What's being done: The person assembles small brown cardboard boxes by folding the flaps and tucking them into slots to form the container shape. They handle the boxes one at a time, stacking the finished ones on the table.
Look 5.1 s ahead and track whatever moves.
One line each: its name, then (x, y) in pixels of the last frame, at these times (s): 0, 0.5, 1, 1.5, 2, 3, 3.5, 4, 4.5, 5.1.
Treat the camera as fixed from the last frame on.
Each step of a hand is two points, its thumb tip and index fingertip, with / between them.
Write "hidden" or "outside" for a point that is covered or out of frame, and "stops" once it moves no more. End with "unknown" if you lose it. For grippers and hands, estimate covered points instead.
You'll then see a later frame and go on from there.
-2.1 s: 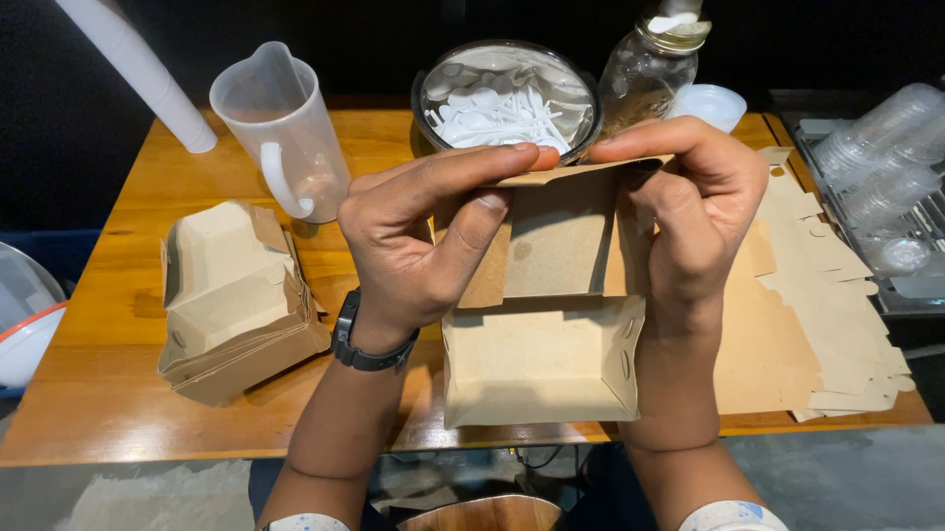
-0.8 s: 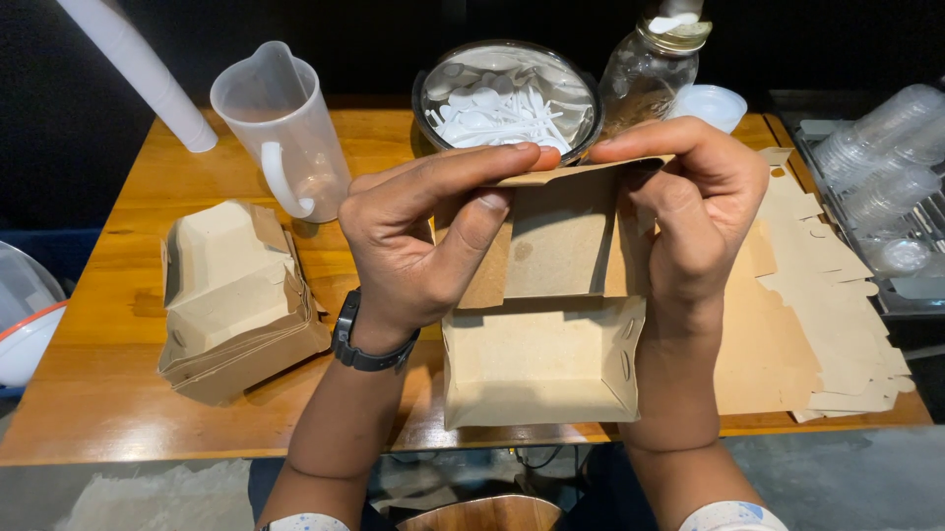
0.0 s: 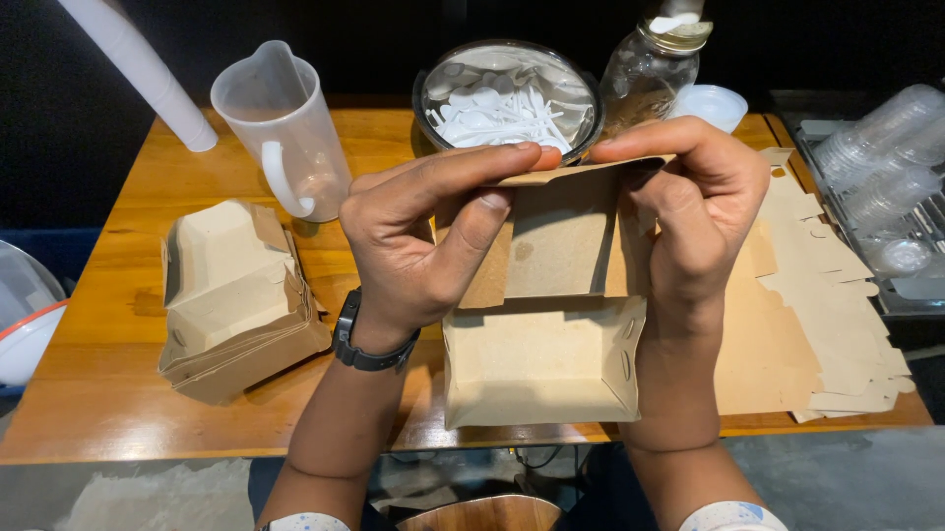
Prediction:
left hand: (503, 187)/(530, 157) (500, 175)/(532, 137) (506, 184)/(547, 160) stops
right hand: (640, 187)/(609, 151) (654, 179)/(608, 158) (661, 186)/(614, 157) (657, 183)/(612, 152) (653, 187)/(611, 149) stops

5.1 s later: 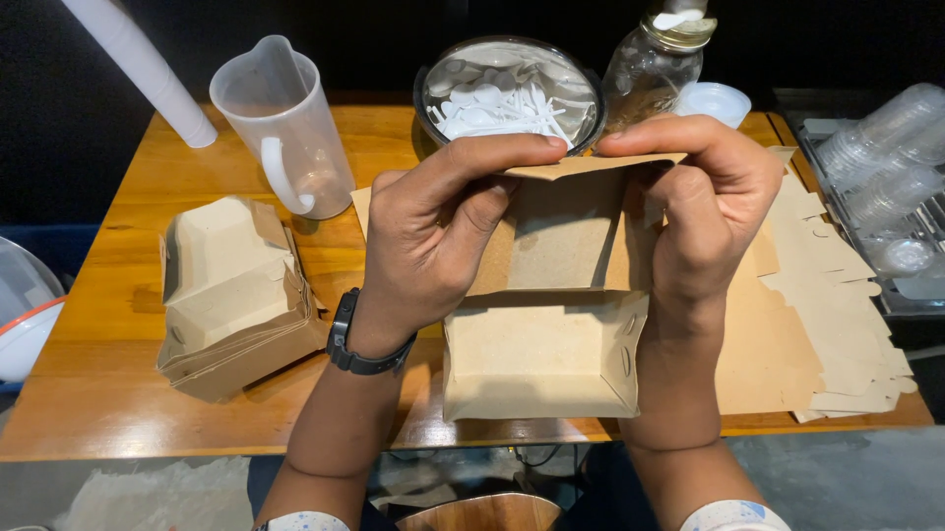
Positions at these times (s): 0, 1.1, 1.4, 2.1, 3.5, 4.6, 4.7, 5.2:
brown cardboard clamshell box: (545, 291) (545, 290) (545, 291) (545, 291) (545, 291) (549, 290) (533, 313) (490, 217)
left hand: (510, 178)/(547, 153) (510, 180)/(548, 151) (510, 179)/(547, 151) (510, 180)/(548, 151) (510, 181)/(547, 153) (483, 171)/(507, 124) (453, 194)/(481, 163) (224, 402)/(193, 354)
right hand: (656, 185)/(615, 145) (657, 187)/(616, 144) (657, 188)/(615, 145) (658, 187)/(616, 144) (657, 189)/(616, 146) (648, 151)/(635, 123) (627, 193)/(624, 132) (551, 116)/(544, 77)

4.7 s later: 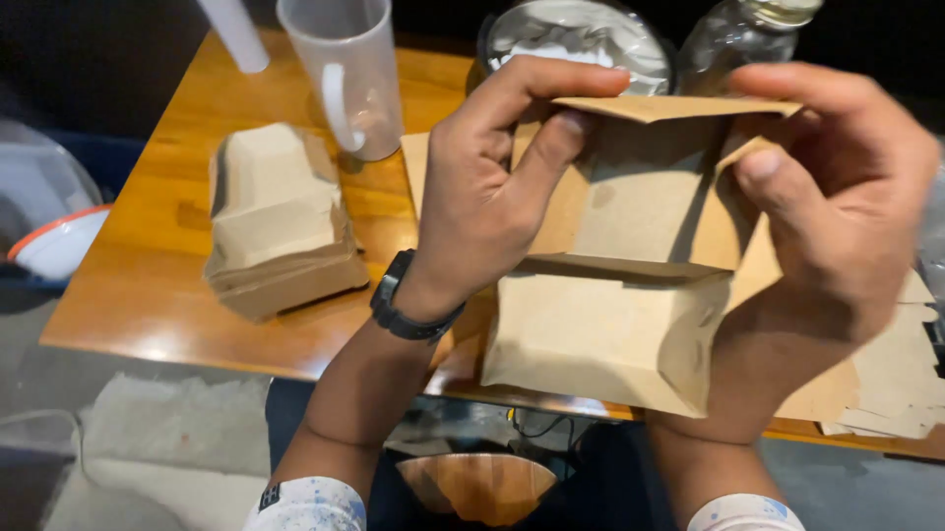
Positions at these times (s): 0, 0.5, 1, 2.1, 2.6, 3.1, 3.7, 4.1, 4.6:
brown cardboard clamshell box: (623, 263) (572, 165) (220, 202) (248, 231) (239, 244) (223, 243) (211, 246) (240, 247) (212, 204)
left hand: (583, 114)/(613, 86) (274, 315)/(251, 263) (228, 349)/(251, 342) (238, 339)/(206, 341) (216, 327)/(206, 320) (222, 332)/(211, 331) (228, 336)/(213, 335) (242, 331)/(223, 332) (301, 263)/(268, 242)
right hand: (751, 149)/(754, 83) (673, 57)/(671, 12) (264, 142)/(279, 84) (280, 164)/(259, 122) (308, 190)/(310, 153) (295, 300)/(301, 264) (306, 311)/(312, 303) (313, 312)/(313, 280) (346, 218)/(316, 187)

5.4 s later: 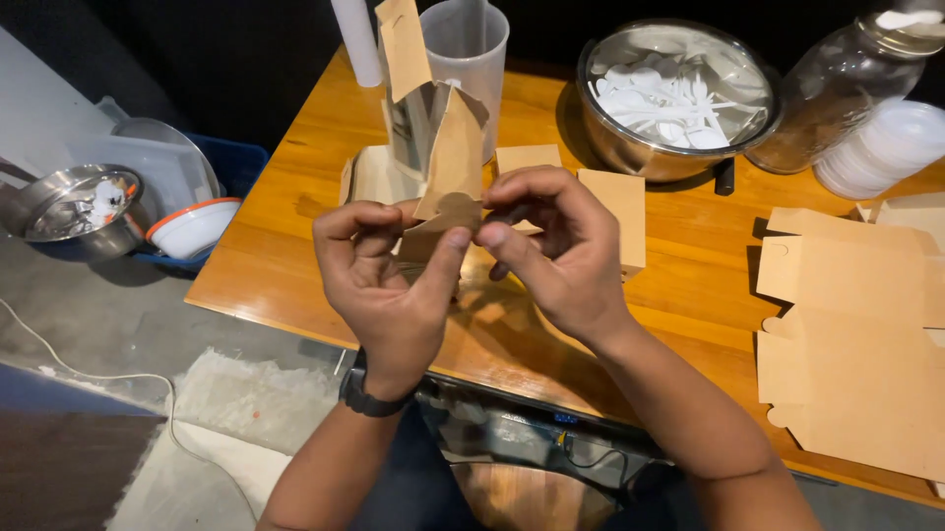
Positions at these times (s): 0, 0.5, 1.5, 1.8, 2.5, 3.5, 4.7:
brown cardboard clamshell box: (433, 155) (717, 134) (729, 46) (722, 59) (746, 73) (759, 68) (668, 49)
left hand: (471, 228)/(401, 218) (700, 124)/(724, 90) (786, 99)/(746, 126) (789, 105)/(756, 118) (783, 161)/(809, 137) (786, 140)/(784, 117) (672, 163)/(678, 124)
right hand: (491, 226)/(501, 191) (813, 201)/(828, 193) (809, 106)/(834, 124) (785, 119)/(817, 139) (856, 113)/outside (877, 95)/(910, 77) (803, 115)/(856, 51)

